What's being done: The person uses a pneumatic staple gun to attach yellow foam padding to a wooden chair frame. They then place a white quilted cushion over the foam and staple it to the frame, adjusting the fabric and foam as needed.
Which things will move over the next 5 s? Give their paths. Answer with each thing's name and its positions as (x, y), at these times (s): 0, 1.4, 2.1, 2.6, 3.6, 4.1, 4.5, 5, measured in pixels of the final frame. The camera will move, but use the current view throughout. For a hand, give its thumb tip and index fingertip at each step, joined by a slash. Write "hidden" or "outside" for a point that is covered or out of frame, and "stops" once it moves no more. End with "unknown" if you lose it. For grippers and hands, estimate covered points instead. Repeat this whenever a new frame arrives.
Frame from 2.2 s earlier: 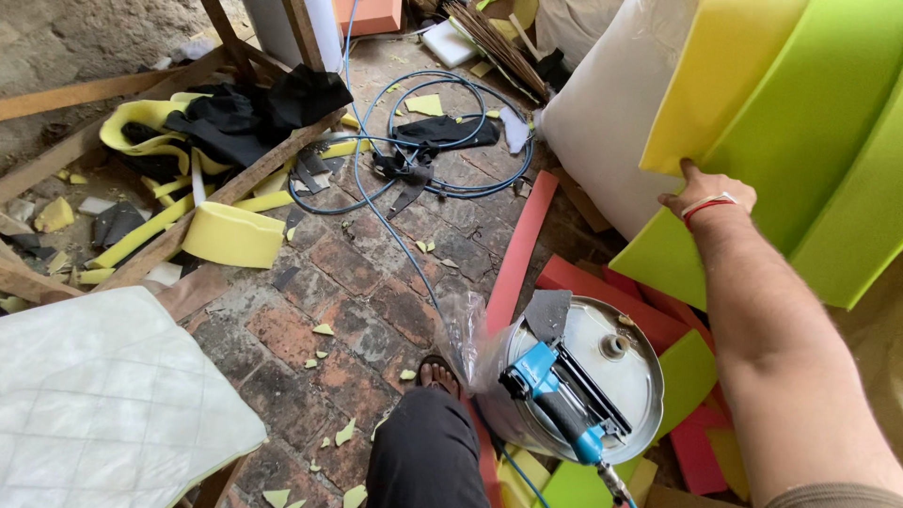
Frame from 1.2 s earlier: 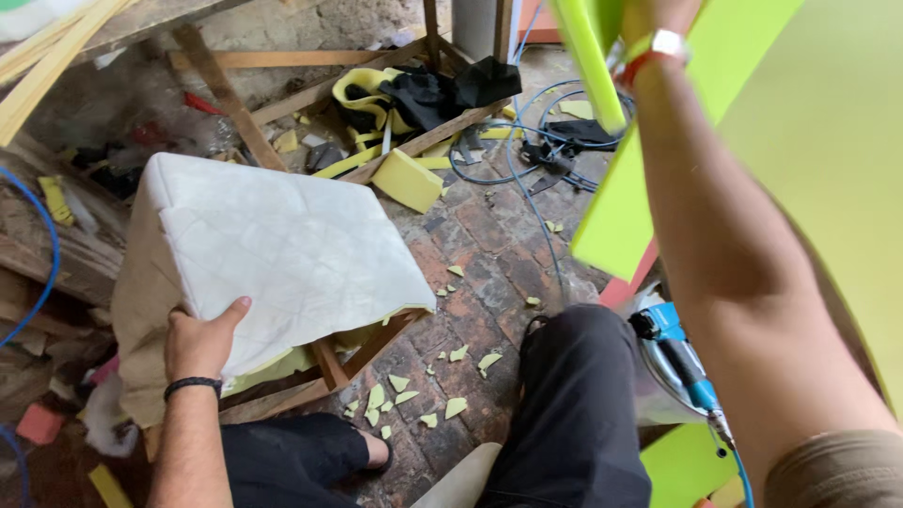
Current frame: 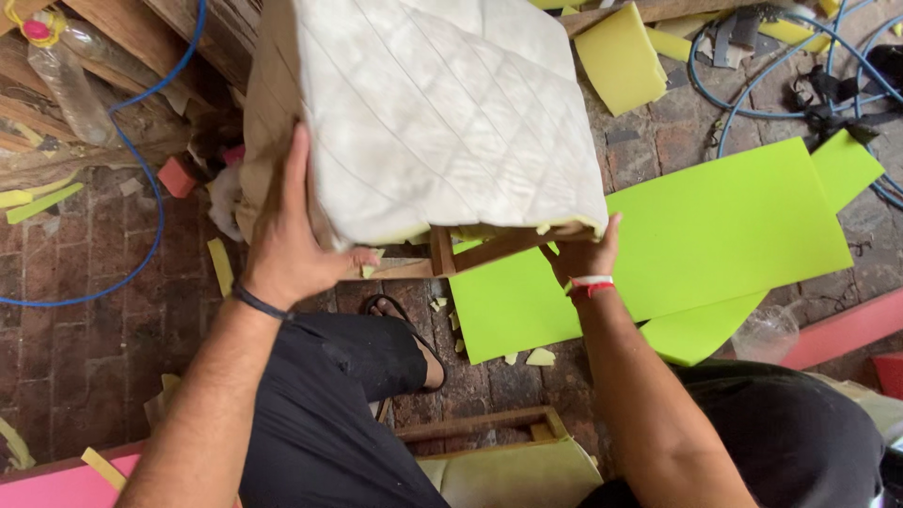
wooden seat frame with white quilted cover: (430, 127) (685, 201) (496, 137) (443, 135) (545, 134) (611, 156) (627, 170) (617, 185)
left hand: (365, 243)/(293, 124) (805, 349)/outside (546, 214)/(606, 168) (505, 138)/(522, 116) (737, 201)/(731, 185) (718, 322)/(780, 308) (551, 219)/(572, 157) (568, 265)/(570, 278)
right hand: (624, 209)/(565, 218) (790, 313)/(772, 317) (629, 259)/(618, 249) (554, 263)/(543, 269) (808, 134)/(738, 137) (850, 193)/(805, 187) (755, 210)/(774, 182) (574, 270)/(646, 204)

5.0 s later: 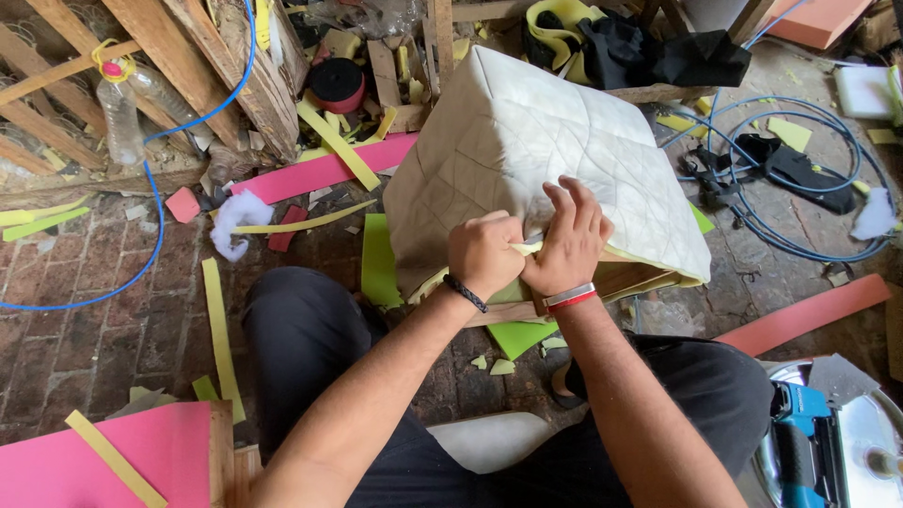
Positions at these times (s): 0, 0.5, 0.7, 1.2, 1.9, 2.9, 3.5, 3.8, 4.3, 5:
wooden seat frame with white quilted cover: (536, 176) (536, 185) (537, 180) (536, 185) (535, 186) (537, 188) (601, 179) (672, 180) (689, 185) (690, 186)
left hand: (510, 236)/(512, 243) (498, 241)/(503, 240) (507, 247)/(516, 249) (536, 269)/(532, 266) (502, 251)/(504, 242) (530, 309)/(533, 297) (499, 266)/(506, 262) (575, 260)/(583, 258) (581, 281)/(571, 257) (571, 271)/(581, 258)
right hand: (513, 235)/(553, 186) (520, 262)/(513, 240) (539, 267)/(538, 226) (585, 257)/(575, 224) (538, 248)/(525, 235) (580, 284)/(585, 279) (696, 254)/(718, 239) (590, 287)/(596, 252) (615, 275)/(606, 259) (604, 261)/(610, 255)

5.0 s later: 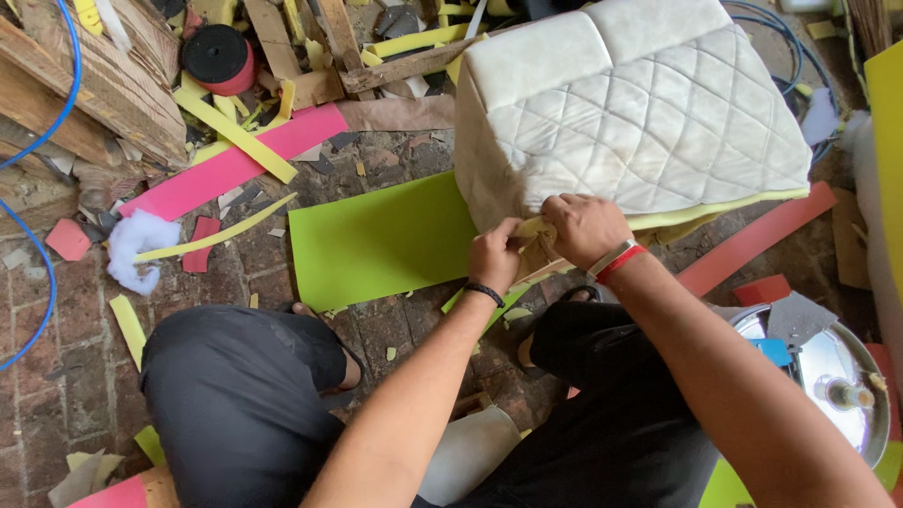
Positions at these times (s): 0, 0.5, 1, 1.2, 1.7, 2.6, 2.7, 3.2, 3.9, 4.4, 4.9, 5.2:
wooden seat frame with white quilted cover: (628, 124) (626, 134) (628, 132) (627, 124) (623, 132) (472, 155) (462, 168) (399, 197) (429, 171) (427, 150) (388, 178) (398, 152)
left hand: (515, 237)/(524, 222) (579, 278)/(550, 253) (567, 278)/(556, 271) (571, 241)/(567, 233) (615, 252)/(605, 201) (381, 234)/(361, 199) (361, 207)/(333, 175) (253, 198)/(262, 188) (264, 205)/(278, 198) (323, 195)/(301, 182) (271, 168)/(231, 136) (339, 148)/(290, 110)
right hand: (546, 224)/(553, 216) (572, 273)/(571, 243) (576, 273)/(578, 260) (580, 263)/(583, 252) (729, 169)/(742, 181) (473, 356)/(452, 320) (501, 307)/(481, 291) (507, 170)/(524, 165) (569, 100)/(558, 59) (430, 135)/(444, 34) (394, 210)/(412, 156) (411, 275)/(407, 186)

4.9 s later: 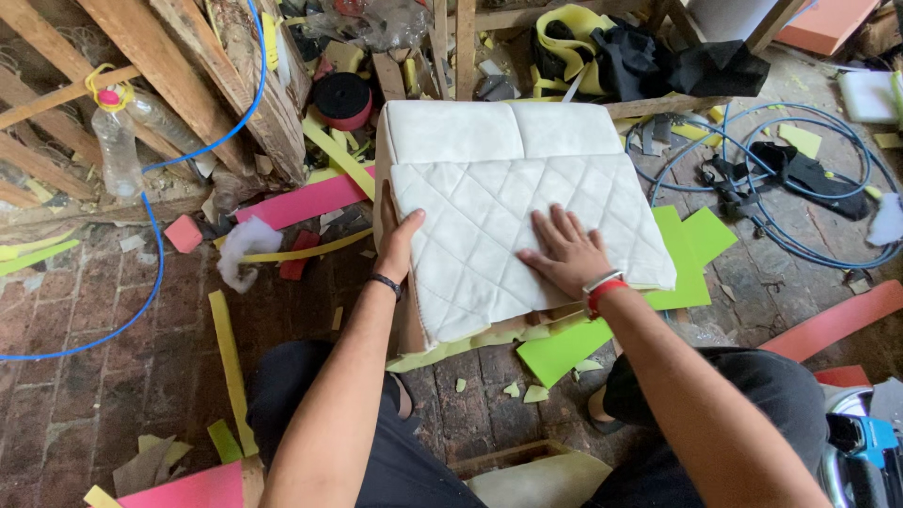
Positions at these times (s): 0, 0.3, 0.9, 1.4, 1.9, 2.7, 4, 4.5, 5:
wooden seat frame with white quilted cover: (515, 226) (531, 205) (565, 207) (563, 195) (560, 200) (571, 201) (577, 199) (587, 200) (588, 204)
blue pneumatic staple gun: (864, 449) (864, 449) (864, 449) (864, 449) (864, 449) (864, 449) (858, 454) (704, 350) (646, 336)
left hand: (424, 205)/(385, 173) (486, 195)/(440, 158) (570, 309)/(532, 241) (531, 283)/(530, 273) (568, 307)/(545, 287) (576, 286)/(570, 231) (547, 255)/(593, 224) (575, 263)/(617, 206) (562, 257)/(607, 205)
right hand: (517, 254)/(533, 209) (540, 314)/(546, 236) (584, 317)/(581, 270) (581, 272)/(571, 259) (572, 323)/(583, 280) (570, 313)/(579, 318) (797, 475)/(884, 451) (716, 384)/(712, 320) (649, 365)/(642, 312)

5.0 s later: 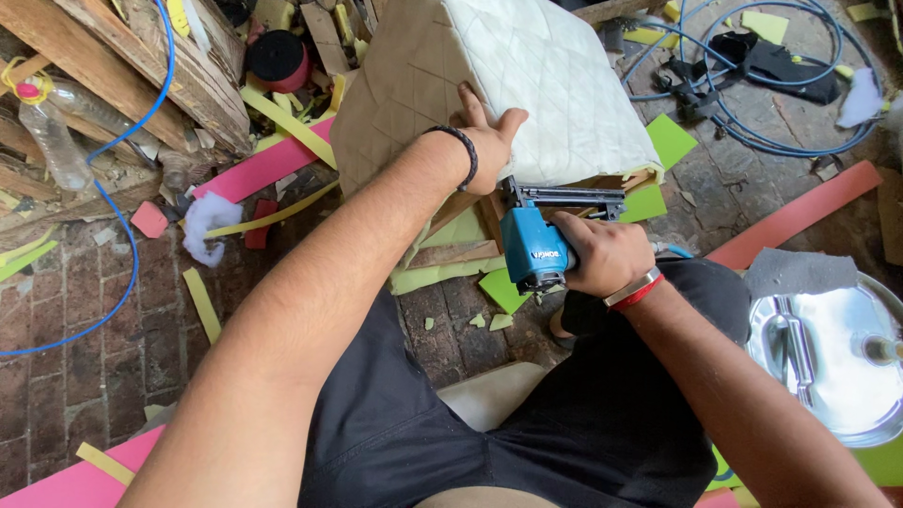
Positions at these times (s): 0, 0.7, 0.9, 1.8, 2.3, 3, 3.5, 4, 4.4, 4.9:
wooden seat frame with white quilted cover: (494, 113) (490, 113) (486, 116) (400, 151) (397, 171) (404, 160) (398, 163) (394, 151) stops
blue pneumatic staple gun: (547, 233) (535, 237) (527, 240) (570, 215) (843, 253) (815, 275) (795, 290) stops
left hand: (476, 173)/(515, 111) (453, 175)/(490, 114) (450, 176)/(487, 109) (317, 235)/(290, 188) (420, 269)/(394, 195) (428, 256)/(400, 187) (463, 242)/(438, 181) (464, 210)/(471, 190) (474, 190)/(470, 184) (484, 205)/(488, 190)
right hand: (566, 265)/(551, 212) (556, 269)/(541, 208) (552, 269)/(538, 210) (590, 233)/(577, 183) (793, 278)/(835, 260) (735, 218)/(764, 204) (553, 195)/(554, 161) (543, 183)/(536, 169) (540, 158)/(537, 153) (557, 174)/(552, 164)

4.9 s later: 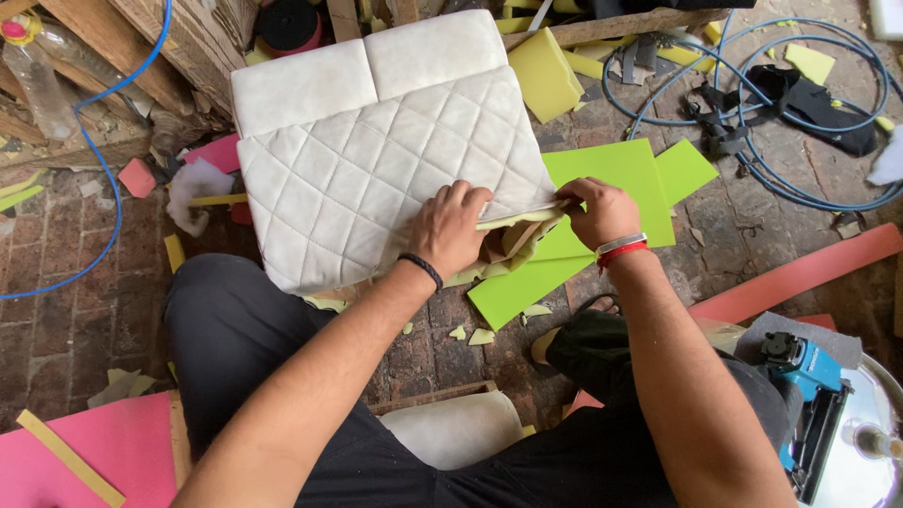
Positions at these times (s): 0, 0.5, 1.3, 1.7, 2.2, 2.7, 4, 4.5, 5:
blue pneumatic staple gun: (807, 398) (807, 398) (807, 398) (807, 398) (807, 398) (807, 398) (803, 383) (785, 365) (599, 258)
left hand: (481, 226)/(488, 210) (514, 229)/(509, 228) (507, 315)/(507, 298) (508, 195)/(497, 188) (515, 226)/(497, 207) (521, 237)/(507, 227) (573, 206)/(585, 159) (573, 212)/(580, 163) (553, 221)/(575, 168)
right hand: (565, 203)/(562, 191) (566, 189)/(560, 178) (557, 200)/(552, 181) (550, 174)/(546, 168) (530, 232)/(531, 199) (534, 229)/(541, 219) (750, 395)/(836, 401) (729, 383)/(757, 366) (576, 271)/(588, 260)

